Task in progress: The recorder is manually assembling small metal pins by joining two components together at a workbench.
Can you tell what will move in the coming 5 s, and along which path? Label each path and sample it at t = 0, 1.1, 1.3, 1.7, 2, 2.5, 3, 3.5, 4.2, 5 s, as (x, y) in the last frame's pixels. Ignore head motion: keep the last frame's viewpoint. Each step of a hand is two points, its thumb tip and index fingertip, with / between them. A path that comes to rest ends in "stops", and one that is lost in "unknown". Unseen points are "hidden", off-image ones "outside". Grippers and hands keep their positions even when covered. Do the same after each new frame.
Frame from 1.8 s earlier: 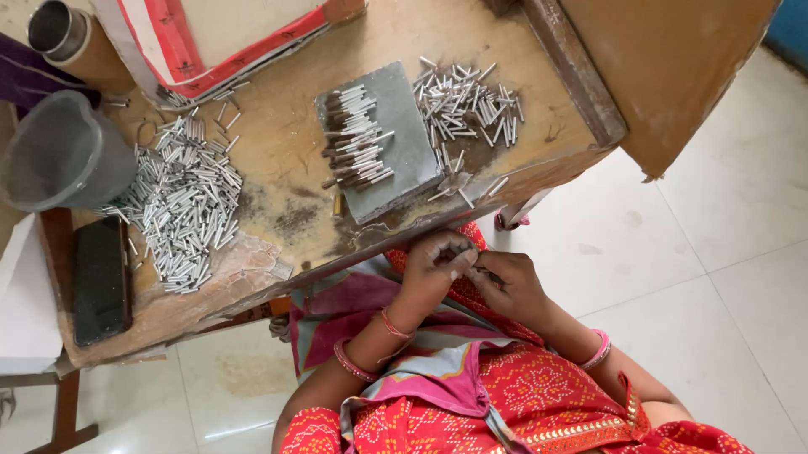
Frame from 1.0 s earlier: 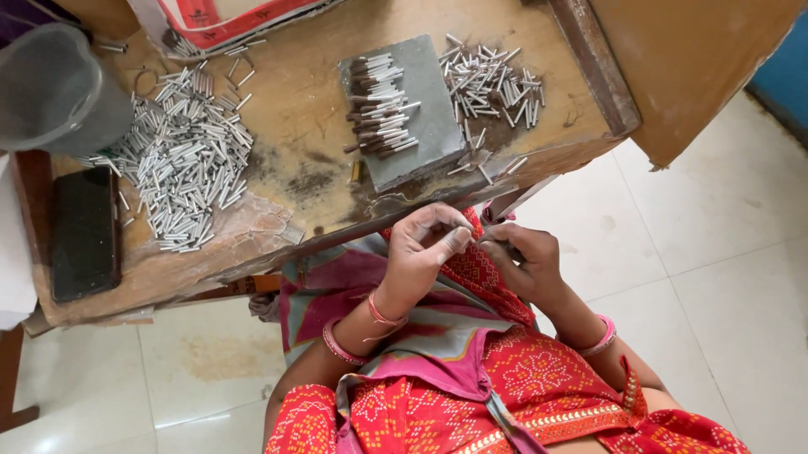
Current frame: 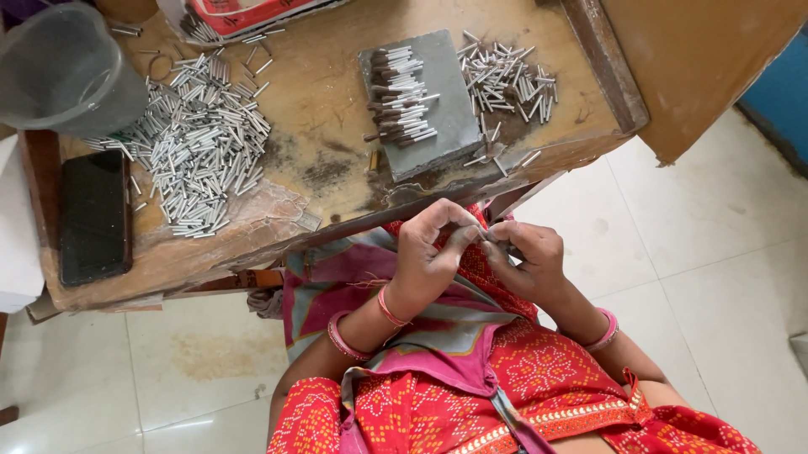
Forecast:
small silver metal tube: (530, 159) (530, 159) (530, 159) (530, 159) (536, 156) (514, 159) (492, 163) (479, 180) (483, 199) (484, 205)
thin dark pointed tool: (513, 253) hidden hidden hidden hidden (552, 171) hidden hidden hidden hidden
left hand: (472, 227)/(472, 228) (480, 233)/(478, 232) (479, 229)/(475, 229) (487, 235)/(485, 229) (415, 111)/(416, 111) (521, 201)/(514, 188) (477, 165)/(479, 153) (479, 186)/(476, 181) (471, 192)/(471, 188) (477, 201)/(472, 199)
right hand: (488, 242)/(493, 233) (493, 241)/(500, 238) (491, 240)/(498, 237) (510, 225)/(502, 234) (549, 156)/(547, 135) (525, 180)/(526, 180) (518, 185)/(503, 166) (497, 200)/(489, 160) (488, 210)/(497, 204) (489, 216)/(494, 209)

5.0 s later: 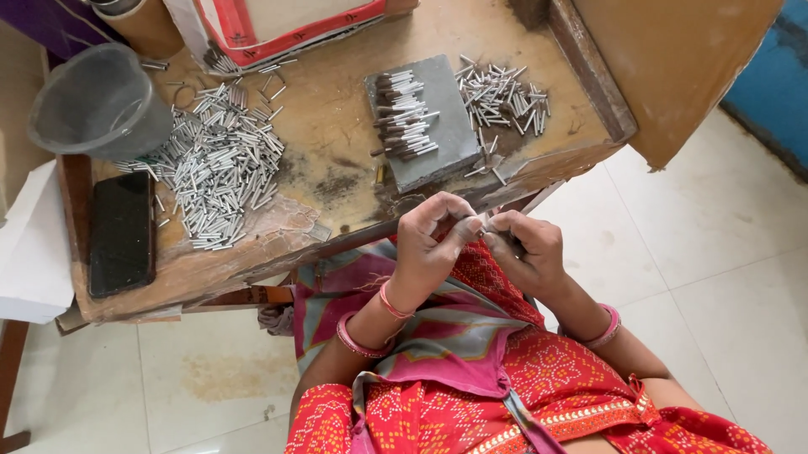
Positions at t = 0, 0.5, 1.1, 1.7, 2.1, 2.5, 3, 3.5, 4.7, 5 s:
small silver metal tube: (484, 223) (445, 172) (418, 163) (418, 163) (418, 163) (418, 163) (418, 163) (418, 163) (418, 163) hidden
small silver metal tube: (499, 175) (503, 176) (494, 178) (484, 180) (477, 195) (477, 196) (497, 208) (491, 212) (462, 192) hidden
thin dark pointed tool: hidden hidden (541, 171) hidden hidden hidden (528, 226) (522, 229) hidden hidden
left hand: (477, 220)/(472, 218) (442, 174)/(433, 174) (508, 185)/(510, 169) (478, 182)/(475, 179) (474, 194)/(471, 192) (484, 203)/(474, 202) (489, 215)/(494, 206) (483, 208)/(479, 202) (455, 195)/(451, 191) (415, 154)/(405, 140)
right hand: (489, 234)/(493, 227) (501, 183)/(511, 168) (519, 171)/(516, 166) (504, 203)/(494, 169) (502, 216)/(489, 178) (501, 217)/(489, 179) (499, 216)/(496, 209) (496, 216)/(499, 214) (499, 184)/(498, 185) (484, 180)/(489, 174)

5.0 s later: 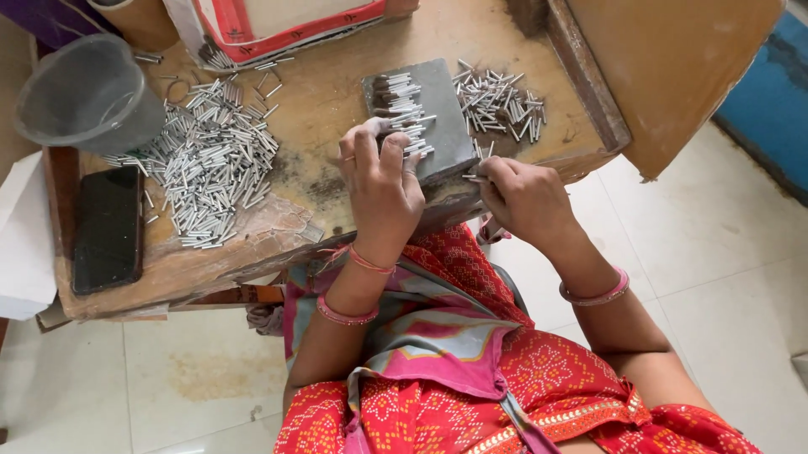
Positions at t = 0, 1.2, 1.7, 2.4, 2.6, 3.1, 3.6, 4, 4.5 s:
small silver metal tube: (473, 177) hidden (489, 207) (485, 212) (487, 208) (486, 212) hidden hidden hidden
thin dark pointed tool: hidden hidden (520, 225) (521, 231) (521, 233) (511, 235) (519, 197) (526, 168) (527, 187)
left hand: (416, 155)/(406, 139) (471, 197)/(468, 191) (479, 209)/(481, 201) (481, 210)/(481, 206) (485, 215)/(471, 208) (479, 210)/(474, 205) (422, 161)/(409, 145) (494, 189)/(495, 176) (476, 163)/(475, 159)
right hand: (482, 183)/(488, 177) (491, 214)/(476, 172) (492, 214)/(497, 209) (496, 220)/(494, 219) (490, 224)/(495, 211) (488, 221)/(494, 214) (510, 163)/(504, 153) (508, 172)/(513, 163) (509, 188)/(494, 166)

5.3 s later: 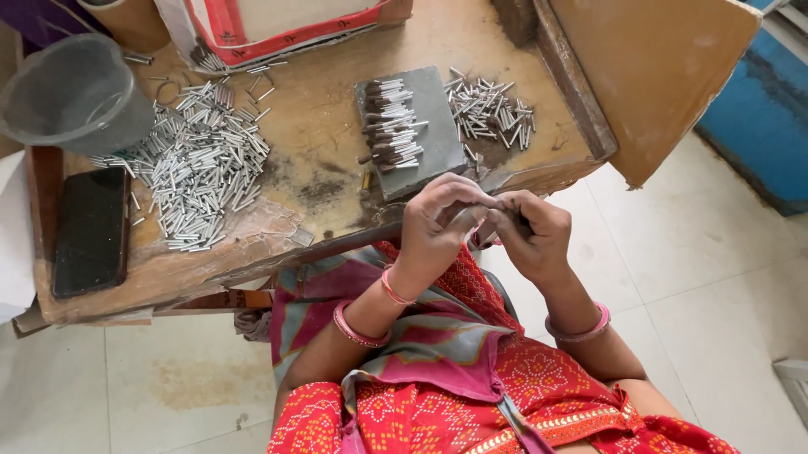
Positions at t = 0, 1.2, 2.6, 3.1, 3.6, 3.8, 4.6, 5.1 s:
small silver metal tube: hidden hidden (476, 141) (485, 168) (489, 191) (489, 194) (500, 212) (496, 227)
thin dark pointed tool: (519, 222) (513, 235) hidden hidden (519, 210) (521, 218) (530, 235) (528, 242)
left hand: (483, 210)/(485, 201) (481, 210)/(474, 209) (466, 135)/(464, 134) (475, 167)/(471, 164) (476, 190)/(475, 182) (476, 189)/(475, 184) (492, 210)/(487, 203) (493, 230)/(487, 220)
right hand: (493, 210)/(487, 207) (489, 222)/(493, 219) (487, 156)/(482, 140) (490, 179)/(488, 136) (493, 200)/(500, 195) (495, 204)/(503, 199) (502, 218)/(507, 215) (506, 225)/(509, 224)

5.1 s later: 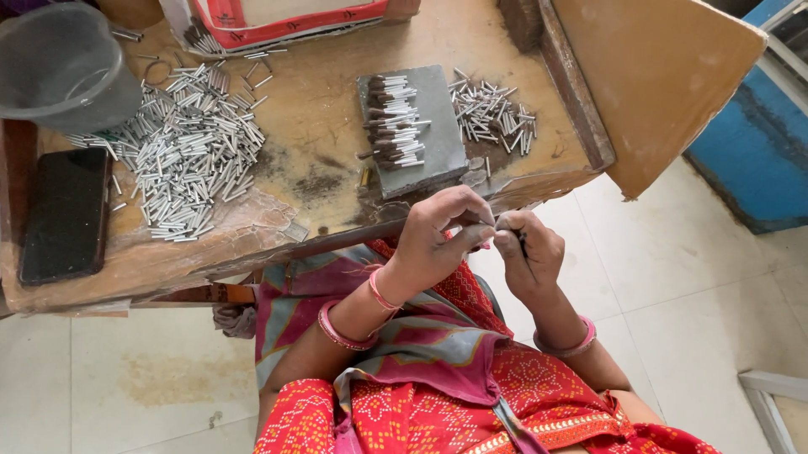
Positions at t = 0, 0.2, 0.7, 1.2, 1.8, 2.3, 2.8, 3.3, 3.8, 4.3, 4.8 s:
small silver metal tube: (494, 230) (486, 226) (457, 194) hidden hidden hidden hidden hidden hidden hidden hidden
small silver metal tube: hidden hidden hidden hidden (477, 183) (476, 197) (460, 206) (483, 227) (480, 228) (479, 233) (485, 236)
thin dark pointed tool: (523, 246) (510, 259) (514, 244) (569, 207) (536, 222) (506, 235) (500, 239) (509, 248) (514, 262) (510, 264) (512, 256)
left hand: (492, 232)/(486, 221) (481, 230)/(478, 219) (435, 199)/(444, 188) (401, 146)/(403, 136) (464, 180)/(462, 177) (470, 197)/(469, 192) (447, 196)/(448, 189) (475, 220)/(471, 216) (473, 219)/(475, 219) (471, 224)/(470, 227) (480, 229)/(474, 226)
right hand: (503, 229)/(505, 227) (528, 233)/(512, 238) (547, 206)/(537, 220) (492, 167)/(500, 164) (489, 204)/(478, 182) (485, 212)/(490, 175) (482, 224)/(471, 200) (486, 233)/(494, 235) (486, 242)/(489, 239) (483, 251)/(490, 251) (490, 239)/(492, 238)

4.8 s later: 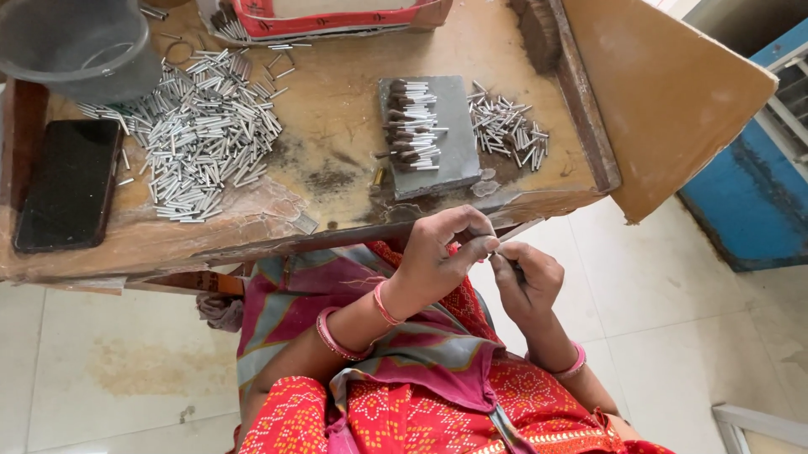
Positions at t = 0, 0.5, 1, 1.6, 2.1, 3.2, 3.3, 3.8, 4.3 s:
small silver metal tube: hidden hidden hidden hidden hidden (526, 171) (532, 179) (512, 182) (490, 186)
thin dark pointed tool: (518, 271) (523, 272) (511, 265) (521, 272) (591, 226) (558, 194) (550, 195) (577, 164) (499, 202)
left hand: (492, 241)/(487, 237) (494, 259)/(493, 246) (482, 246)/(475, 240) (482, 249)/(483, 241) (431, 138)/(437, 124) (506, 168)/(513, 159) (515, 189)/(521, 181) (496, 175)/(498, 168) (473, 173)/(472, 172)
right hand: (498, 253)/(500, 252) (499, 254)/(497, 251) (491, 252)/(493, 247) (496, 251)/(492, 248) (519, 170)/(527, 167) (535, 183)/(539, 180) (535, 190)/(537, 181) (599, 166)/(557, 166) (510, 216)/(496, 188)

